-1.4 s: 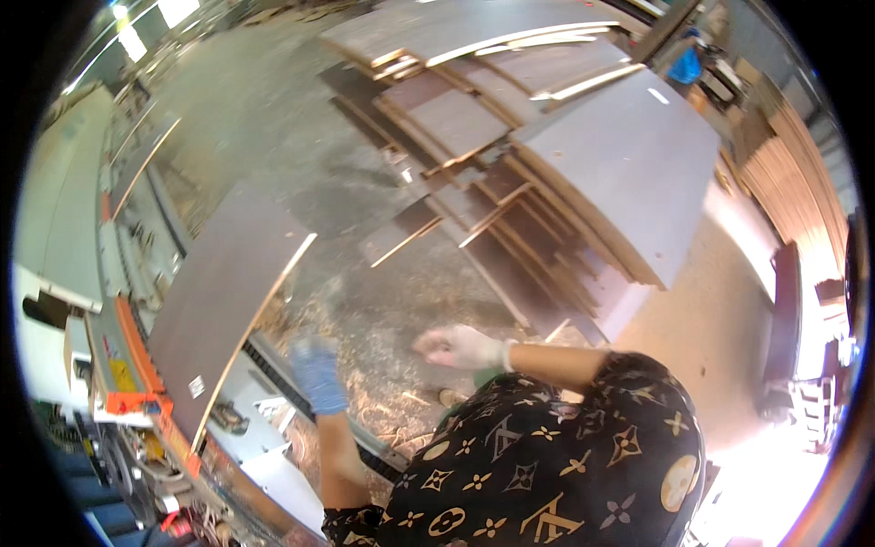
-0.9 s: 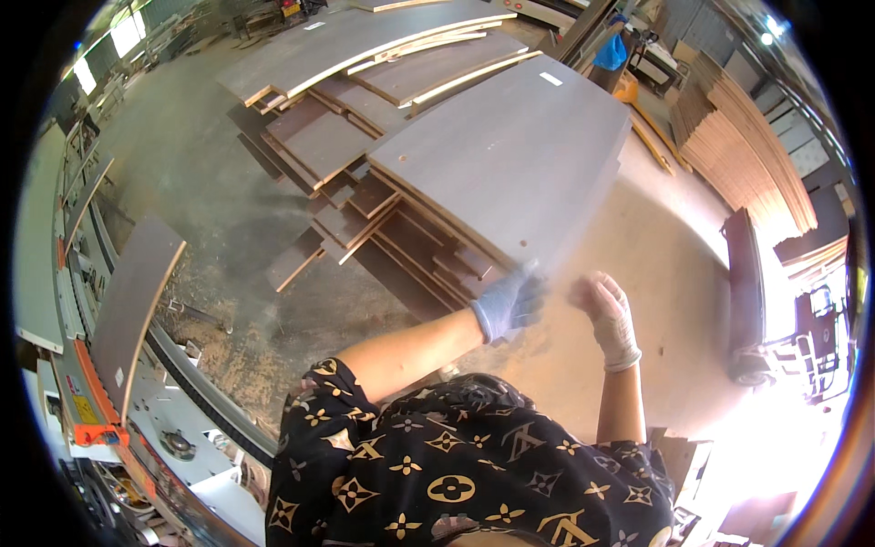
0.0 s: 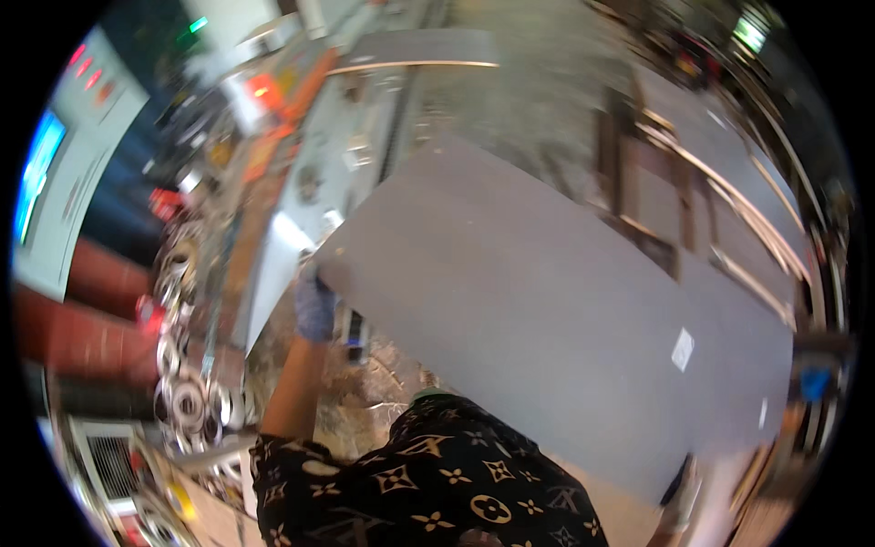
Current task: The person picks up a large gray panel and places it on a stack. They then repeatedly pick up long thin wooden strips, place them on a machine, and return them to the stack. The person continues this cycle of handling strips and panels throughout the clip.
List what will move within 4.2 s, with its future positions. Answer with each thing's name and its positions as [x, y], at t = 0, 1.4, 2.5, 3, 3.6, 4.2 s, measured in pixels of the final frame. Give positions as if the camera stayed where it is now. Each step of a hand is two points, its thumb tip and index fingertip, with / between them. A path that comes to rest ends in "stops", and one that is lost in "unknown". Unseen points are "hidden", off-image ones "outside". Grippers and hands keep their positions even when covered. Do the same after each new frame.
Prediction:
large gray panel: [513, 301] [394, 180] [423, 19] stops
large gray panel: [745, 362] hidden [720, 356] [590, 308] [455, 261] [375, 225]
left hand: [310, 262]/[329, 251] [300, 203]/[303, 207] [654, 416]/[641, 418] [385, 265]/[406, 266] [268, 269]/[280, 257] [291, 252]/[298, 249]
right hand: [694, 451]/[679, 452] [505, 193]/[510, 197] [583, 452]/[583, 444] [660, 473]/[644, 458] [605, 376]/[603, 358] [452, 258]/[447, 253]

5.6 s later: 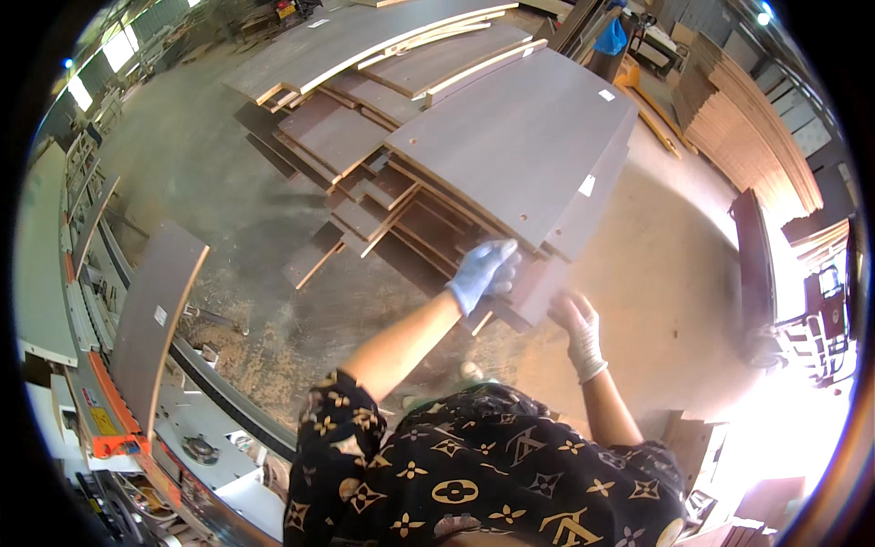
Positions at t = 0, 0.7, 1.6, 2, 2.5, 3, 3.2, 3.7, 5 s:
large gray panel: [520, 148] [363, 347] [219, 423] [193, 387] [85, 212] stops
large gray panel: hidden [531, 148] [531, 148] [531, 148] [531, 148] [542, 154] [520, 199] [345, 383] [211, 374]
left hand: [508, 245]/[507, 249] [270, 469]/[270, 448] [245, 486]/[244, 479] [207, 460]/[207, 450] [305, 336]/[300, 323] [525, 287]/[521, 273] [474, 319]/[475, 304] [279, 530]/[270, 503] [197, 477]/[198, 465]
right hand: [565, 301]/[559, 294] [577, 291]/[547, 286] [289, 377]/[285, 374] [249, 349]/[249, 355] [376, 359]/[373, 355] [576, 240]/[565, 240] [534, 296]/[530, 300] [547, 301]/[525, 293] [234, 316]/[235, 327]

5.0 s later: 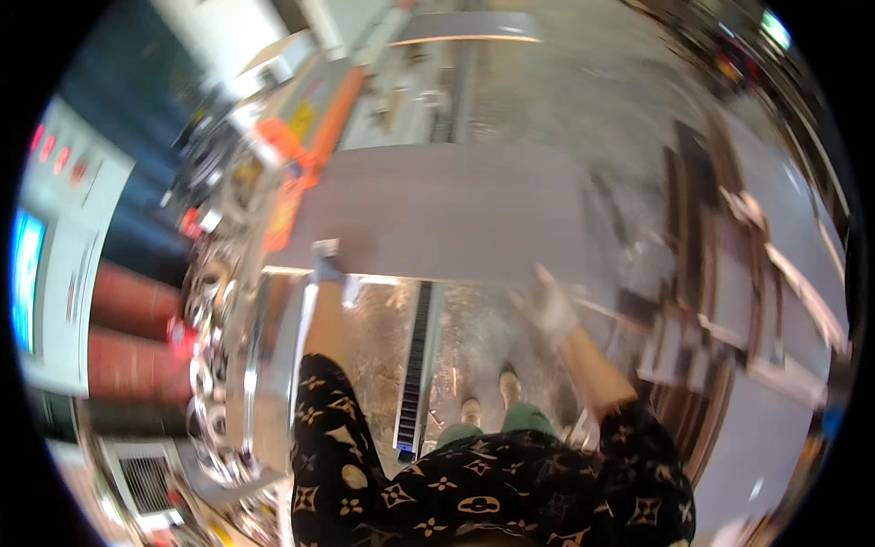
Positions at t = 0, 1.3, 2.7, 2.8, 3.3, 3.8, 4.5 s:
large gray panel: [444, 219] [495, 29] stops
large gray panel: [752, 451] [643, 463] [448, 254] [452, 238] [489, 13] stops
large gray panel: hidden [755, 447] [755, 447] [755, 447] [755, 447] [731, 474] [494, 465]
left hand: [327, 240]/[341, 237] [504, 466]/[517, 448] [340, 278]/[351, 268] [339, 259]/[351, 251] [510, 333]/[518, 320] [607, 499]/[616, 486] [320, 393]/[333, 378]
right hand: [544, 266]/[528, 263] outside [544, 317]/[531, 314] [544, 293]/[529, 291] [586, 455]/[579, 446] [666, 523]/[662, 511] [623, 526]/[624, 506]

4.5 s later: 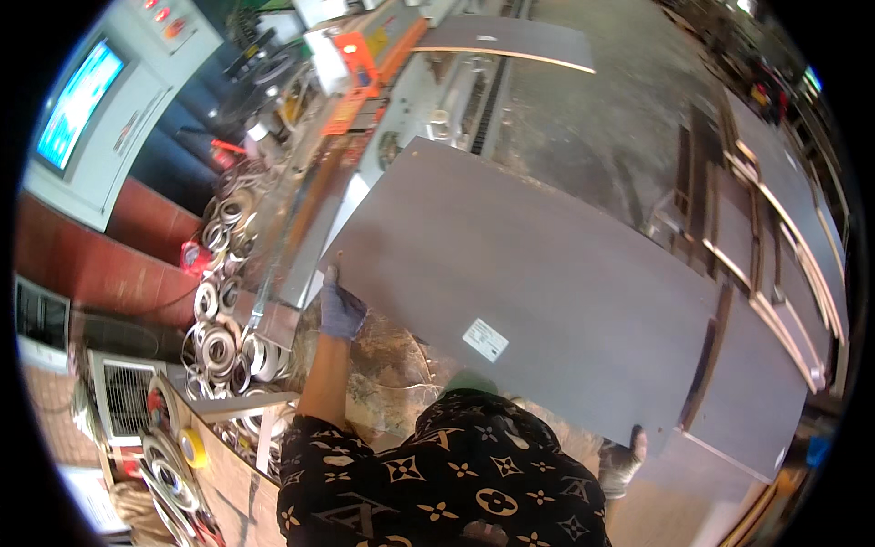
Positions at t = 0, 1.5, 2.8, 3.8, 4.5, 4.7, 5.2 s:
large gray panel: [526, 287] outside stops
large gray panel: [752, 390] [752, 390] [701, 393] [451, 203] [480, 140] outside outside
large gray panel: hidden hidden hidden hidden hidden [742, 364] [761, 391]
left hand: [334, 266]/[349, 255] [426, 154]/[426, 149] [597, 397]/[601, 390] [354, 212]/[362, 209] [376, 144]/[389, 143] [411, 142]/[420, 147] [699, 369]/[693, 355]
right hand: [643, 432]/[640, 412] [592, 301]/[596, 296] [680, 492]/[676, 477] [540, 252]/[536, 242] [549, 164]/[537, 162] [549, 234]/[545, 230] [655, 483]/[652, 479]

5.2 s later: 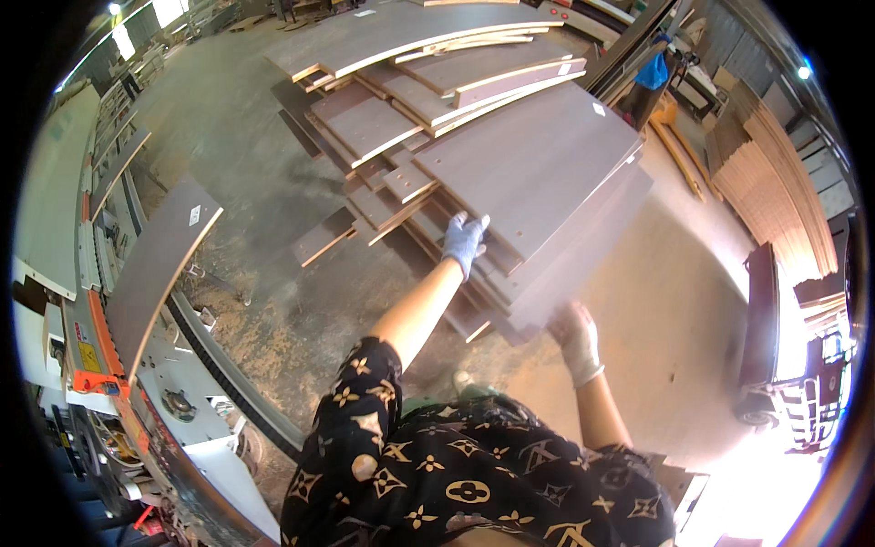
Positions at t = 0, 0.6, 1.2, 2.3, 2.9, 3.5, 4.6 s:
large gray panel: [530, 164] [498, 267] [254, 464] [163, 351] [126, 181] stops
narrow gray wooden strip: hidden hidden hidden hidden [549, 221] [426, 299] [165, 341]
left hand: [481, 219]/[468, 217] [349, 384]/[362, 371] [253, 526]/[245, 511] [177, 422]/[178, 409] [471, 302]/[447, 255] [341, 356]/[327, 329] [159, 379]/[163, 378]
right hand: [573, 303]/[568, 305] [601, 267]/[586, 266] [429, 339]/[409, 333] [250, 278]/[245, 283] [522, 310]/[521, 302] [530, 277]/[512, 224] [196, 327]/[176, 316]

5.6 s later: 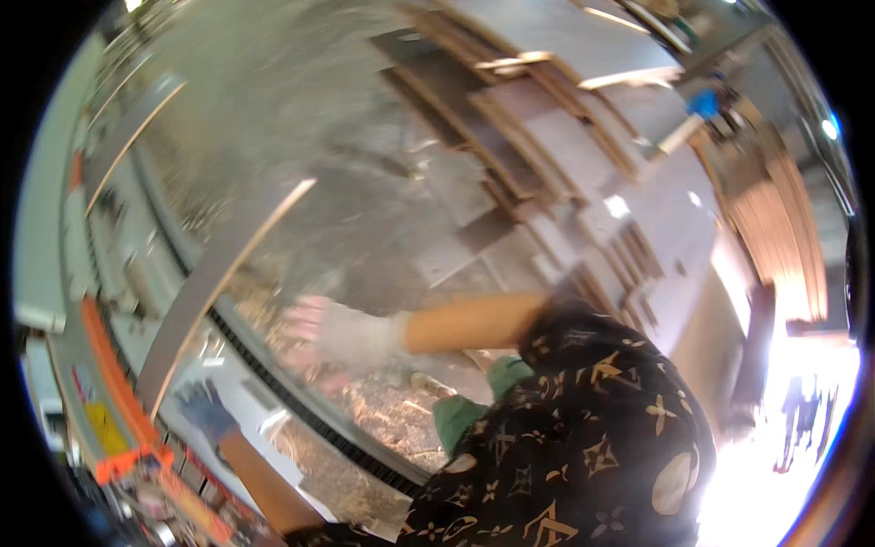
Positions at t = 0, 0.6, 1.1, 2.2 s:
narrow gray wooden strip: hidden [571, 248] [518, 308] [248, 371]
left hand: [174, 399]/[180, 387] [501, 335]/[491, 315] [375, 423]/[378, 401] [205, 433]/[206, 429]
right hand: [325, 381]/[293, 355] [608, 251]/[583, 216] [559, 313]/[529, 282] [313, 326]/[271, 317]

